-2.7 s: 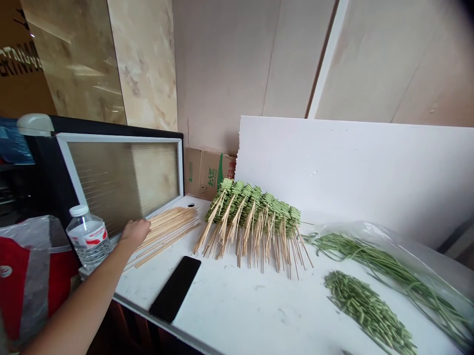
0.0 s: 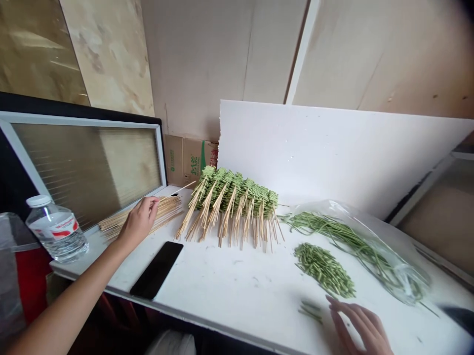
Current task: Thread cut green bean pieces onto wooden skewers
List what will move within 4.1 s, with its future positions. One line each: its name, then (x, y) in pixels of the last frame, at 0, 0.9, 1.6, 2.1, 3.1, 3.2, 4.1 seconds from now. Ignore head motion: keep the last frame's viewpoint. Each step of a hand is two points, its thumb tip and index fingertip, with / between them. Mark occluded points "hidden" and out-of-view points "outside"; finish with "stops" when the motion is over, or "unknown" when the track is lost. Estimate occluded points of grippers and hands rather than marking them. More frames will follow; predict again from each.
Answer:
wooden skewer: (175, 192) (288, 283) (303, 297) (290, 272) (258, 342) (247, 339) (312, 321)
cut green bean piece: (310, 306) (340, 292) (347, 297) (343, 294) (334, 295) (338, 301) (350, 314)
left hand: (157, 205)/(158, 201) (262, 290)/(263, 292) (268, 301)/(268, 305) (265, 292)/(267, 290) (264, 287)/(264, 279) (265, 290)/(264, 277) (298, 336)/(305, 331)

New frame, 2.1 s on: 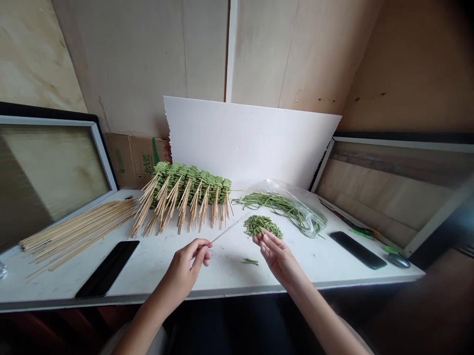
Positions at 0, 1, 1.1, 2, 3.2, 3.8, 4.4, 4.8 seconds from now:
wooden skewer: (227, 230) (200, 281) (190, 281) (238, 255) (241, 249) (240, 257) (237, 263) (228, 248)
cut green bean piece: (261, 235) (258, 238) (259, 241) (260, 243) (270, 237) (262, 243) (245, 255) (234, 244)
left hand: (207, 247)/(211, 247) (204, 243)/(208, 240) (204, 244)/(206, 238) (226, 266)/(234, 263) (219, 263)/(221, 265) (221, 263)/(224, 271) (227, 266)/(229, 277) (216, 256)/(218, 264)
right hand: (264, 237)/(262, 230) (261, 241)/(258, 236) (262, 241)/(259, 236) (265, 242)/(259, 240) (272, 236)/(268, 235) (267, 242)/(262, 241) (249, 256)/(243, 260) (253, 254)/(251, 252)

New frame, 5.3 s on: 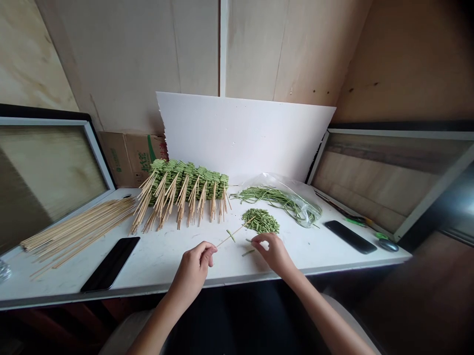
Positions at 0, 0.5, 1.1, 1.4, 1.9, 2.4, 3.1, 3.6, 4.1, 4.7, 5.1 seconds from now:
wooden skewer: (226, 240) (235, 242) (235, 244) (234, 245) (232, 247) (232, 250) (232, 252) (231, 246) (230, 241) (232, 242) (234, 243)
cut green bean piece: (231, 236) (237, 241) (237, 244) (237, 244) (235, 246) (238, 248) (241, 247) (235, 243) stops
cut green bean piece: (250, 242) (261, 228) (262, 229) (262, 231) (260, 235) (250, 241) (242, 246) (238, 242) (235, 238) (238, 239) (239, 240)
cut green bean piece: (247, 252) (247, 252) (247, 252) (247, 252) (247, 252) (247, 252) (247, 252) (247, 252) (259, 232) (262, 229) (263, 230)
right hand: (253, 242)/(252, 242) (270, 224)/(264, 225) (267, 225)/(262, 228) (267, 225)/(262, 229) (264, 230)/(260, 233) (253, 239)/(249, 242) (246, 243)/(241, 246) (249, 249)/(247, 251) (262, 231)/(257, 231) (267, 227)/(262, 230) (268, 226)/(263, 226)

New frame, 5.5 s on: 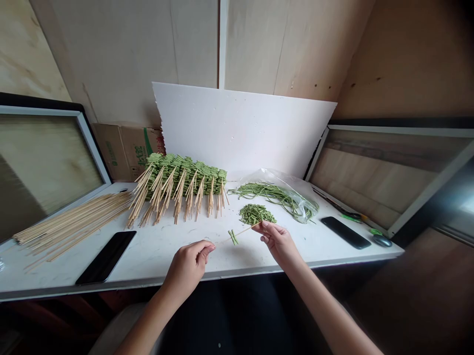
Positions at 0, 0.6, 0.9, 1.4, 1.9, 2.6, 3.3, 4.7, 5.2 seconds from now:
wooden skewer: (230, 239) (229, 240) (230, 239) (230, 240) (230, 242) (222, 232) (202, 236) hidden hidden
cut green bean piece: (231, 238) (231, 239) (232, 238) (232, 239) (235, 239) (224, 230) (206, 234) hidden hidden
cut green bean piece: (234, 237) (234, 238) (235, 237) (235, 238) (237, 238) (226, 229) (208, 234) hidden hidden
cut green bean piece: (260, 225) (259, 227) (260, 225) (260, 227) (240, 237) (228, 229) (210, 234) hidden hidden
left hand: (210, 246)/(213, 253) (210, 247)/(213, 255) (211, 245)/(213, 253) (210, 247)/(214, 254) (215, 246)/(217, 256) (206, 241)/(208, 248) (187, 239)/(191, 247) unknown
right hand: (264, 222)/(259, 223) (262, 224)/(258, 226) (263, 223)/(260, 224) (261, 225)/(258, 227) (243, 237)/(241, 241) (260, 224)/(257, 226) (259, 203)/(259, 205) unknown

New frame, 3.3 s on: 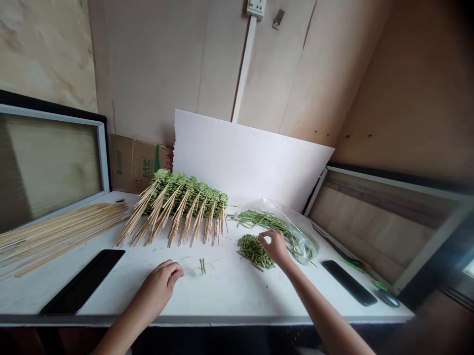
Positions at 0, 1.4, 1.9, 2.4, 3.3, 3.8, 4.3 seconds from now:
long green bean: hidden hidden (267, 209) (281, 172) (241, 242) (219, 264) (186, 296)

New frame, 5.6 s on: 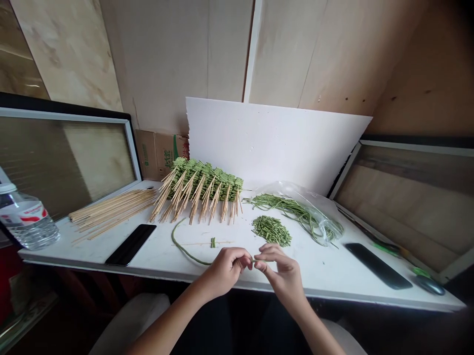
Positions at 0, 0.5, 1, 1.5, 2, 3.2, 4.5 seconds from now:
long green bean: (199, 261) (201, 258) (192, 262) (194, 259) (202, 253) (193, 257) (205, 250)
left hand: (250, 258)/(251, 271) (255, 266)/(253, 281) (250, 255)/(260, 255) (248, 259)/(252, 249) (247, 263)/(255, 269) (246, 252)/(253, 251) (244, 266)/(254, 277)
right hand: (255, 263)/(255, 261) (258, 265)/(258, 271) (263, 251)/(261, 251) (256, 259)/(255, 259) (259, 259)/(255, 263) (268, 251)/(266, 250) (255, 263)/(255, 270)

